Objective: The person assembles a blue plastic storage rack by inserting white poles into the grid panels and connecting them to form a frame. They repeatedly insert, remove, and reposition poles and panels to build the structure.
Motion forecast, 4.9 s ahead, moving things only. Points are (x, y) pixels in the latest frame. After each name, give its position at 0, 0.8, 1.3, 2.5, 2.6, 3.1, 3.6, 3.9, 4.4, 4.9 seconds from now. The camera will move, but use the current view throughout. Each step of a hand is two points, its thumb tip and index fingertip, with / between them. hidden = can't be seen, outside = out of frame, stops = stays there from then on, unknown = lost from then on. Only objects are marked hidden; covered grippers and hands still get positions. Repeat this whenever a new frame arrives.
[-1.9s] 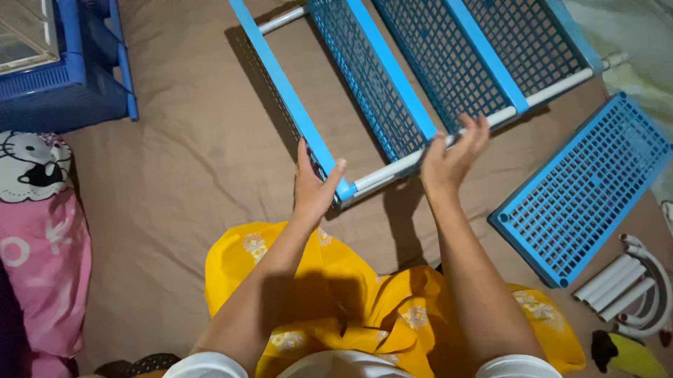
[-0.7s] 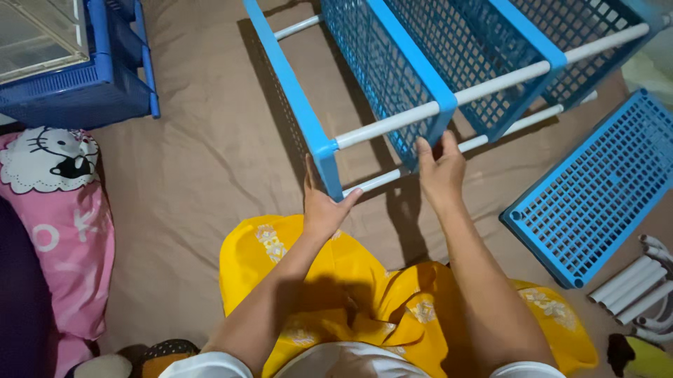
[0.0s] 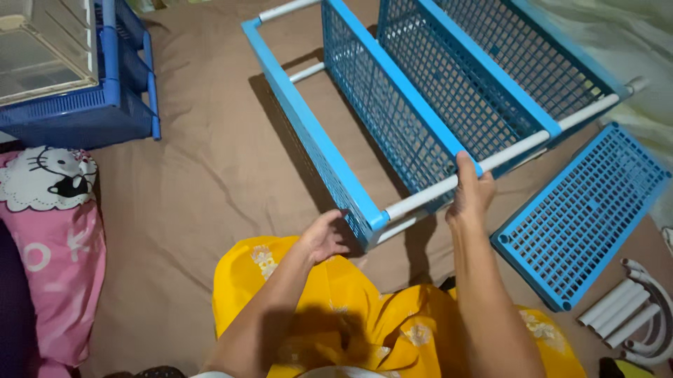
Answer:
blue plastic rack with white poles: (431, 100) (443, 91) (491, 40) (385, 75) (383, 75) (374, 87) (368, 92) (366, 89) (356, 111) (344, 133)
blue plastic grid panel: (313, 136) (335, 149) (390, 136) (432, 172) (430, 174) (447, 176) (463, 162) (461, 167) (470, 164) (474, 165)
short straight white pole: (307, 72) (322, 86) hidden (531, 100) (529, 99) (535, 85) (538, 62) (536, 63) hidden hidden
left hand: (340, 207)/(348, 209) (384, 199)/(375, 159) (366, 113)/(343, 73) (315, 200)/(312, 186) (317, 205)/(313, 190) (335, 220)/(325, 202) (344, 222)/(349, 218) (342, 216)/(349, 219) (326, 154)/(323, 148) (359, 199)/(354, 187)
right hand: (464, 157)/(467, 158) (497, 180)/(484, 185) (555, 95)/(563, 87) (337, 72)/(364, 35) (334, 80)/(361, 53) (346, 129)/(351, 116) (405, 212)/(403, 185) (405, 217)/(401, 195) (420, 185)/(474, 172) (458, 180)/(474, 149)

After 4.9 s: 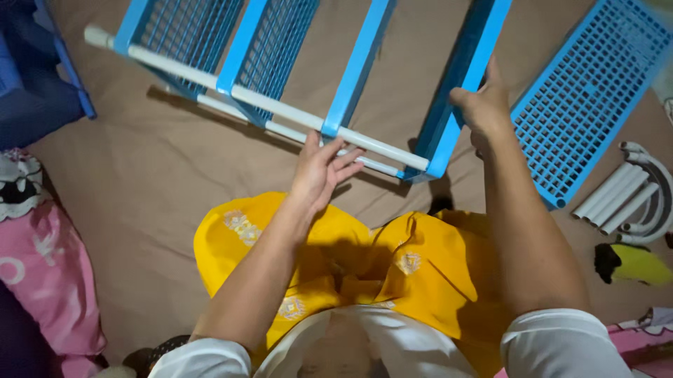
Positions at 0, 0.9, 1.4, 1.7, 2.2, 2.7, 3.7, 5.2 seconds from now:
blue plastic rack with white poles: (305, 63) (325, 50) (327, 54) (328, 55) (321, 54) (314, 51) (296, 34) (312, 15)
blue plastic grid panel: (468, 73) (479, 79) (484, 80) (484, 81) (477, 81) (478, 81) (449, 65) (418, 87)
left hand: (338, 141)/(331, 128) (425, 159)/(419, 153) (419, 156)/(413, 155) (421, 152)/(419, 149) (414, 174)/(405, 164) (400, 166)/(394, 158) (347, 144)/(344, 141) (272, 106)/(230, 64)
right hand: (451, 96)/(467, 52) (451, 119)/(481, 82) (454, 122)/(486, 73) (453, 121)/(492, 74) (448, 127)/(483, 76) (454, 127)/(487, 78) (396, 127)/(436, 101) (424, 104)/(434, 39)

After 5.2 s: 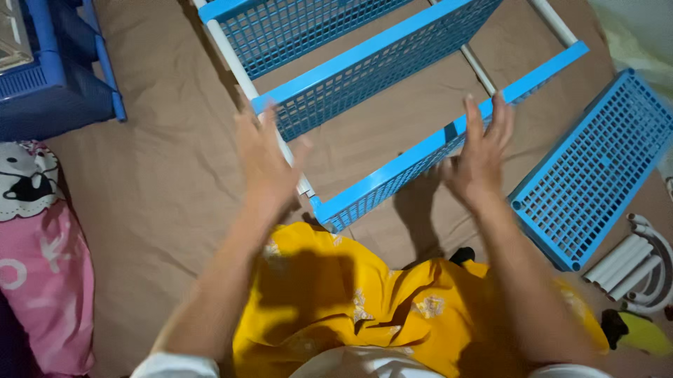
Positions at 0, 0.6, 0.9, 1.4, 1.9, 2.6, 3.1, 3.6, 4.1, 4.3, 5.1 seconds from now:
blue plastic rack with white poles: (357, 68) (358, 55) (360, 65) (343, 61) (327, 62) (295, 46) (289, 43) (285, 46) (288, 47) (287, 49) (332, 27)
blue plastic grid panel: (447, 142) (396, 145) (355, 160) (334, 159) (277, 139) (272, 127) (279, 127) (275, 135) (272, 155) (267, 152) (272, 161)
short straight white pole: (553, 21) (531, 45) (515, 115) (497, 111) (444, 130) (438, 123) (441, 121) (433, 127) (432, 112) (432, 115) (443, 135)
left hand: (307, 146)/(274, 105) (264, 173)/(267, 154) (221, 147)/(218, 115) (307, 162)/(309, 134) (254, 134)/(250, 97) (414, 195)/(402, 167) (413, 195)/(399, 170) (409, 198)/(395, 171) (392, 223)/(383, 199) (386, 221)/(383, 196) (358, 207)/(340, 171)
right hand: (450, 156)/(468, 101) (405, 147)/(408, 123) (371, 162)/(379, 138) (504, 119)/(482, 130) (437, 136)/(421, 147) (437, 100)/(421, 119) (432, 101)/(416, 120) (427, 97)/(414, 125) (442, 85)/(422, 106) (438, 90)/(415, 108) (378, 216)/(381, 199)

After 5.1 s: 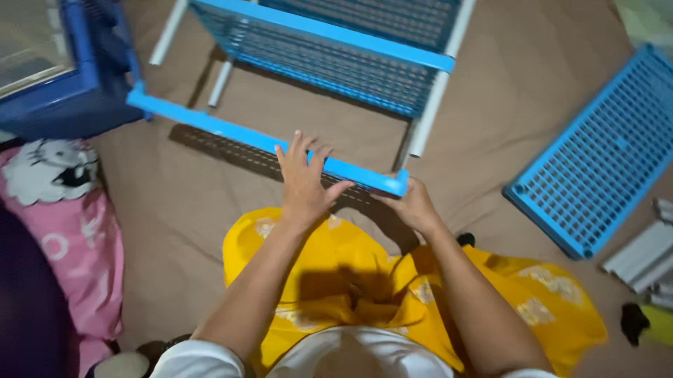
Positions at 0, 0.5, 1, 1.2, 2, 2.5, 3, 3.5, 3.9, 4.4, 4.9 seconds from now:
blue plastic grid panel: (268, 145) (277, 128) (503, 59) (527, 75) (592, 98) (617, 106) (604, 104) (600, 106) (604, 103) (584, 116) (582, 118)
left hand: (350, 186)/(330, 151) (277, 184)/(263, 184) (435, 145)/(430, 118) (449, 142)/(447, 113) (506, 137)/(504, 129) (522, 151)/(529, 135) (516, 149)/(521, 134) (510, 150)/(514, 138) (510, 144)/(511, 141) (496, 151)/(495, 148) (486, 155)/(486, 151)
right hand: (374, 197)/(377, 181) (427, 192)/(425, 169) (552, 192)/(514, 167) (625, 188)/(583, 175) (626, 183)/(617, 177) (622, 187)/(609, 187) (609, 185)/(595, 184) (611, 184)/(597, 182) (608, 196)/(603, 190) (594, 201)/(590, 200) (591, 200)/(587, 199)

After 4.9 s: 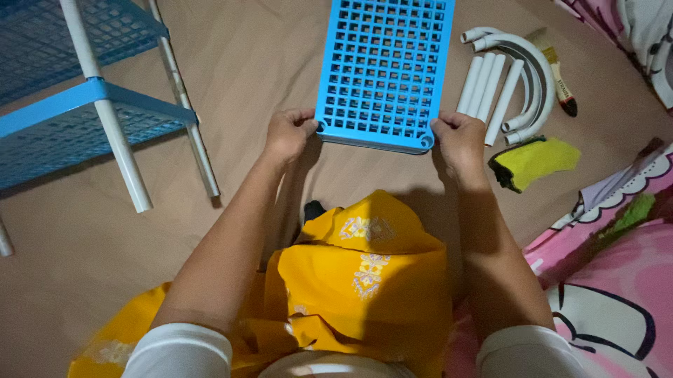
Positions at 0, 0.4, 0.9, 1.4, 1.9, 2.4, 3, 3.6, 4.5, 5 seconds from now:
blue plastic rack with white poles: (63, 58) (63, 58) (63, 58) (63, 58) (63, 58) (38, 35) outside outside outside (12, 141)
blue plastic grid panel: (389, 21) outside outside outside stops
short straight white pole: (123, 156) (123, 156) (123, 156) (123, 156) (123, 156) (143, 118) (220, 128) (222, 162) (217, 104) (211, 109)
left hand: (312, 125)/(313, 118) (315, 125)/(319, 117) (318, 123)/(317, 116) (274, 171)/(277, 166) (61, 175)/(33, 163) (15, 110)/outside (33, 221)/outside (51, 338)/(22, 311) (87, 175)/(20, 147) (137, 177)/(80, 136)
right hand: (433, 120)/(432, 118) (431, 124)/(431, 120) (432, 121)/(431, 116) (406, 106)/(419, 92) (177, 146)/(197, 128) (192, 141)/(194, 137) (252, 151)/(261, 136) (270, 189)/(287, 153) (220, 130)/(242, 108) (208, 125)/(226, 116)

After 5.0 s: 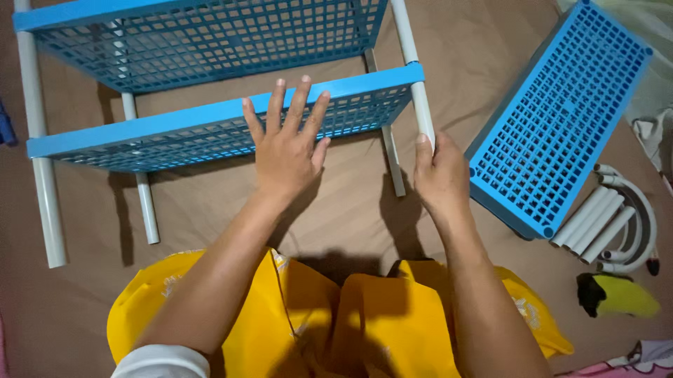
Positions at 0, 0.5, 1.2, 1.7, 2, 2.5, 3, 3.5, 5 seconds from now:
blue plastic rack with white poles: (216, 63) (211, 63) (210, 63) (234, 73) (234, 73) (234, 73) (234, 73) (234, 73) (208, 93)
short straight white pole: (425, 123) (423, 125) (428, 129) (463, 134) (521, 135) (619, 238) (601, 239) (608, 239) (608, 239)
left hand: (326, 142)/(327, 95) (320, 146)/(324, 98) (320, 143)/(323, 96) (343, 154)/(347, 120) (468, 197)/(469, 185) (547, 275)/(569, 259) (546, 271)/(555, 261) (555, 261)/(571, 243) (323, 147)/(322, 137)
right hand: (421, 134)/(424, 132) (423, 144)/(415, 153) (440, 152)/(419, 155) (459, 156)/(455, 150) (521, 170)/(520, 158) (607, 255)/(646, 246) (595, 257)/(606, 251) (607, 249)/(616, 244) (374, 180)/(362, 185)

